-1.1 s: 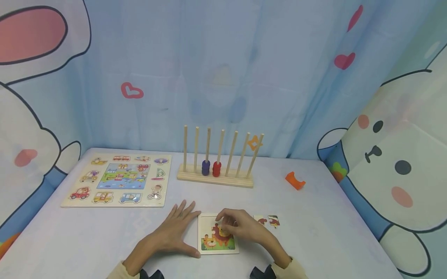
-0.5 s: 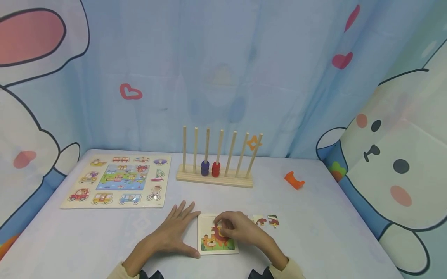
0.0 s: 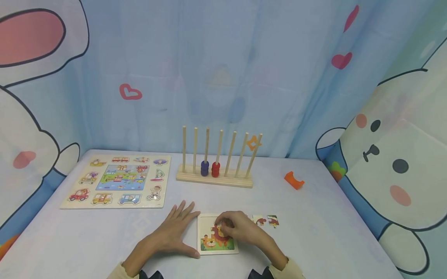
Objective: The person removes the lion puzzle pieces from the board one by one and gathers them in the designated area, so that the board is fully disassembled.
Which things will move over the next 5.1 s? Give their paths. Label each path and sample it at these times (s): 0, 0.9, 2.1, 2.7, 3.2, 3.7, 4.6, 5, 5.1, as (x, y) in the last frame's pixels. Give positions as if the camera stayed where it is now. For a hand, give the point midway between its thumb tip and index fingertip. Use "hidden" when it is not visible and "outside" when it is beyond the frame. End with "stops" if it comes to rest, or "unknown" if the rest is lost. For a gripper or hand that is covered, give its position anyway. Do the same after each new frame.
red-brown lion mane puzzle piece: (217, 232) (217, 231) (219, 231) (225, 225) (249, 218) (262, 229) (263, 235) stops
right hand: (231, 224) (231, 227) (230, 224) (239, 215) (262, 210) (273, 222) stops

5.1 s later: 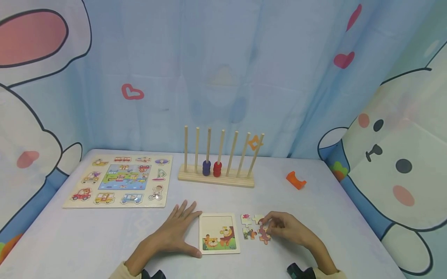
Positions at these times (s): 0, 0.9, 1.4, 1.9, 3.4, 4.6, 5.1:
right hand: (275, 225) (270, 220) (242, 216) (237, 223) stops

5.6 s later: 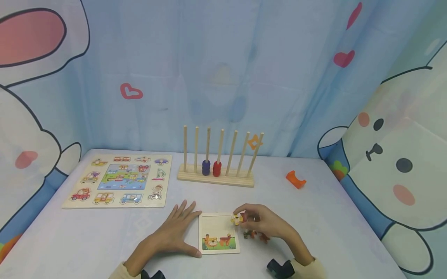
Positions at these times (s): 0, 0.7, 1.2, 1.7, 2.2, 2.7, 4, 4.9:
lion face puzzle piece: (238, 220) (267, 224) (278, 233) stops
right hand: (248, 218) (278, 221) (289, 228) (287, 229) (288, 229) (289, 228) (275, 205) (224, 229)

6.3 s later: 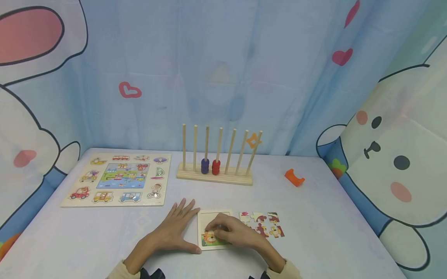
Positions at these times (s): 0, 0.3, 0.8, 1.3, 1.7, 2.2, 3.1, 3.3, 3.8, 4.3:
orange cub corner puzzle piece: (207, 239) (207, 238) (208, 238) (208, 238) (208, 238) (208, 238) (236, 230) (246, 234) (252, 247) (252, 249)
right hand: (223, 229) (223, 232) (223, 231) (222, 231) (221, 231) (222, 228) (248, 220) (257, 225) (264, 235) (263, 238)

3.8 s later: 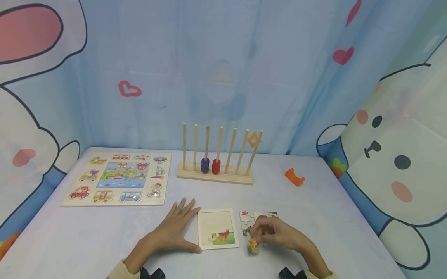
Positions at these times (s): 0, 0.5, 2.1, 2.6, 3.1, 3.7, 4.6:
right hand: (264, 235) (264, 238) (252, 223) (234, 223) (230, 227) (229, 230) (228, 232)

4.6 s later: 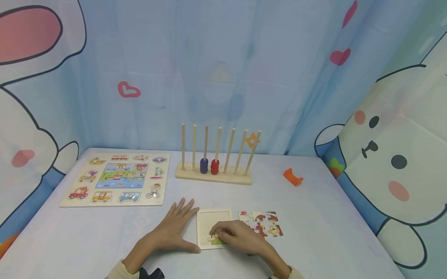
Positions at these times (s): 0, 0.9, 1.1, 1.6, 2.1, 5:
green grass edge puzzle piece: (216, 239) (216, 239) (216, 239) (216, 239) (217, 238) (266, 248)
right hand: (227, 231) (230, 233) (231, 234) (229, 232) (229, 231) (277, 238)

